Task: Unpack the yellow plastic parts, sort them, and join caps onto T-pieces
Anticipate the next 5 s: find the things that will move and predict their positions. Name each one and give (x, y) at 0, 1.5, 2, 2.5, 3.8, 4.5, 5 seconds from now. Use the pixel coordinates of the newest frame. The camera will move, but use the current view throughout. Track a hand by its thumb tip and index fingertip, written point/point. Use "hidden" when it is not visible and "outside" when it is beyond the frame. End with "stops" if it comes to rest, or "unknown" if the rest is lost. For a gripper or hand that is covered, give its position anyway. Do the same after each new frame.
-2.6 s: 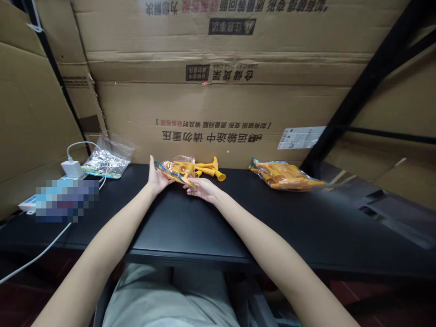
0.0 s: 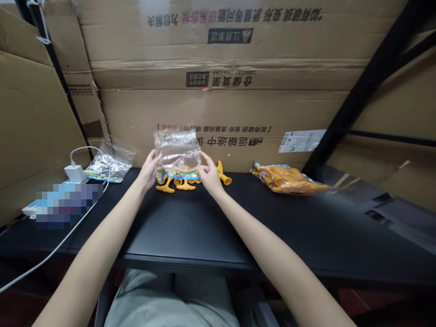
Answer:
clear plastic bag with colorful header: (178, 154) (177, 183) (194, 168) (196, 166) (160, 147) (110, 157) (111, 161)
left hand: (163, 155)/(160, 147) (157, 168)/(158, 170) (176, 177)/(173, 182) (170, 174)/(169, 177) (160, 176)/(171, 166) (123, 176)/(124, 171) (126, 178)/(131, 176)
right hand: (195, 168)/(198, 152) (194, 171)/(199, 182) (212, 164)/(204, 168) unknown

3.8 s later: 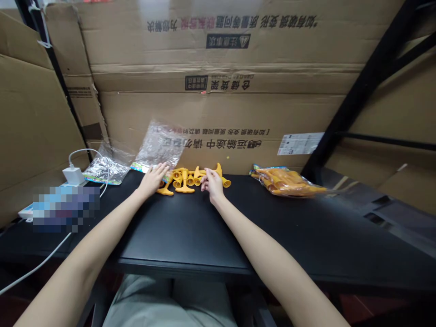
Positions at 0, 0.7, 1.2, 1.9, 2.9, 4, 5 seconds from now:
clear plastic bag with colorful header: (159, 150) (109, 159) (110, 163) hidden (108, 162) stops
clear plastic bag with colorful header: (286, 180) (286, 180) (286, 180) (286, 180) (286, 180) (284, 181) (192, 174)
left hand: (159, 179)/(171, 168) (122, 178)/(123, 173) (125, 180)/(130, 178) unknown
right hand: (205, 167)/(204, 170) (199, 171)/(199, 174) (195, 175)/(195, 178) (188, 187)/(186, 187) (236, 169)/(232, 169) (274, 175)/(259, 177) (213, 162)/(205, 175)

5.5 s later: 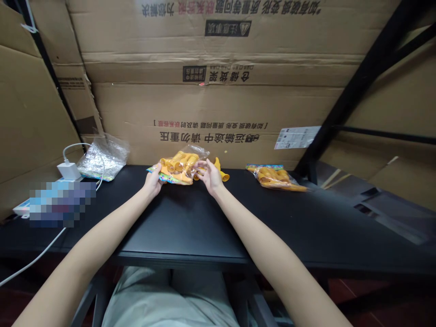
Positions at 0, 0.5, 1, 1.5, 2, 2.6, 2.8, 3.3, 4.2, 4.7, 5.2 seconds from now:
clear plastic bag with colorful header: (180, 166) (177, 170) (176, 168) (180, 162) (180, 155) (182, 138) (181, 128) (180, 150) (181, 168) (181, 171) (176, 177)
left hand: (162, 164)/(163, 163) (164, 169)/(167, 166) (164, 167)/(168, 164) (165, 153)/(173, 156) (164, 142)/(169, 148) (164, 124)/(169, 127) (162, 120)/(168, 121) (170, 164)/(173, 157) (163, 162)/(163, 168) (163, 163)/(162, 170) (157, 160)/(156, 168)
right hand: (205, 158)/(200, 163) (194, 170)/(195, 173) (188, 174)/(184, 184) (194, 160)/(189, 167) (192, 141)/(189, 144) (197, 117)/(198, 125) (198, 106)/(198, 120) (200, 152)/(195, 156) (196, 164)/(198, 166) (199, 161)/(203, 167) (191, 167)/(196, 173)

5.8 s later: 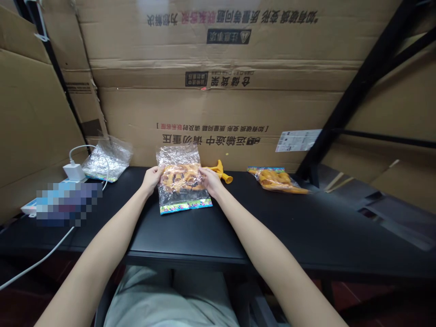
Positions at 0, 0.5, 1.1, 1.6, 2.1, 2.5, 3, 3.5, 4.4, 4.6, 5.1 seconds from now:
clear plastic bag with colorful header: (182, 180) (180, 180) (188, 172) (194, 164) (181, 145) (132, 150) (107, 154) (107, 156) stops
left hand: (166, 163)/(161, 176) (162, 162)/(161, 172) (165, 167)/(163, 161) (192, 190)/(205, 179) (170, 172)/(184, 162) (128, 173)/(139, 165) (121, 175)/(118, 169) (124, 174)/(125, 169) (145, 172)/(144, 170) (167, 194)/(169, 183) (176, 185)/(176, 179)
right hand: (196, 166)/(201, 171) (198, 168)/(203, 172) (206, 162)/(206, 163) unknown

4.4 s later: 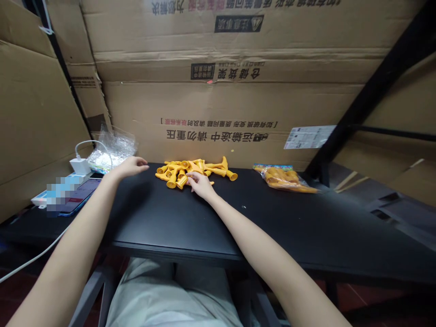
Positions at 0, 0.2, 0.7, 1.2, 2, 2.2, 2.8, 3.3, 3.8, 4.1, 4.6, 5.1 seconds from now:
clear plastic bag with colorful header: (283, 178) (283, 178) (283, 178) (283, 178) (283, 178) (283, 178) (284, 178) (287, 179) (282, 178) (263, 165) (189, 152) (178, 161)
left hand: (149, 167)/(148, 166) (170, 189)/(172, 178) (179, 181)/(180, 175) (185, 184)/(184, 172) (185, 179)/(183, 167) (185, 178)/(183, 167) (184, 178)/(183, 168) (183, 177)/(183, 168) (183, 176)/(183, 168) (182, 174)/(182, 168) (160, 154)/(177, 160) (165, 161)/(166, 158)
right hand: (187, 178)/(184, 176) (188, 179)/(183, 175) (191, 176)/(189, 169) (188, 182)/(184, 173) (196, 167)/(200, 176) (222, 156)/(221, 167) (276, 181)/(267, 176) (270, 178)/(264, 174) (266, 168)/(255, 170) (253, 154)/(241, 159) (210, 136)/(206, 147) (200, 146)/(198, 152)

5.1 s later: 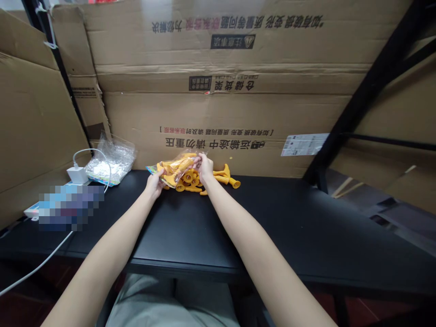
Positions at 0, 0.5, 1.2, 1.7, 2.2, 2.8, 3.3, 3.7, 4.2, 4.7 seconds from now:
clear plastic bag with colorful header: (178, 170) (179, 172) (190, 150) (184, 130) (181, 169) (177, 162) (179, 167) (175, 175) (181, 176) (187, 174)
left hand: (164, 169)/(165, 166) (170, 169)/(175, 168) (176, 139)/(180, 148) (170, 125)/(173, 122) (160, 158)/(169, 164) (163, 163)/(163, 162) (164, 168)/(168, 168) (157, 157)/(159, 161) (167, 165)/(166, 173) (168, 167)/(162, 179)
right hand: (199, 154)/(197, 161) (185, 184)/(179, 169) (199, 134)/(200, 139) (219, 116)/(202, 120) (203, 162)/(198, 173) (220, 153)/(214, 172) (196, 163)/(201, 155) (192, 167)/(193, 162) (197, 164)/(200, 168) (207, 161)/(210, 166)

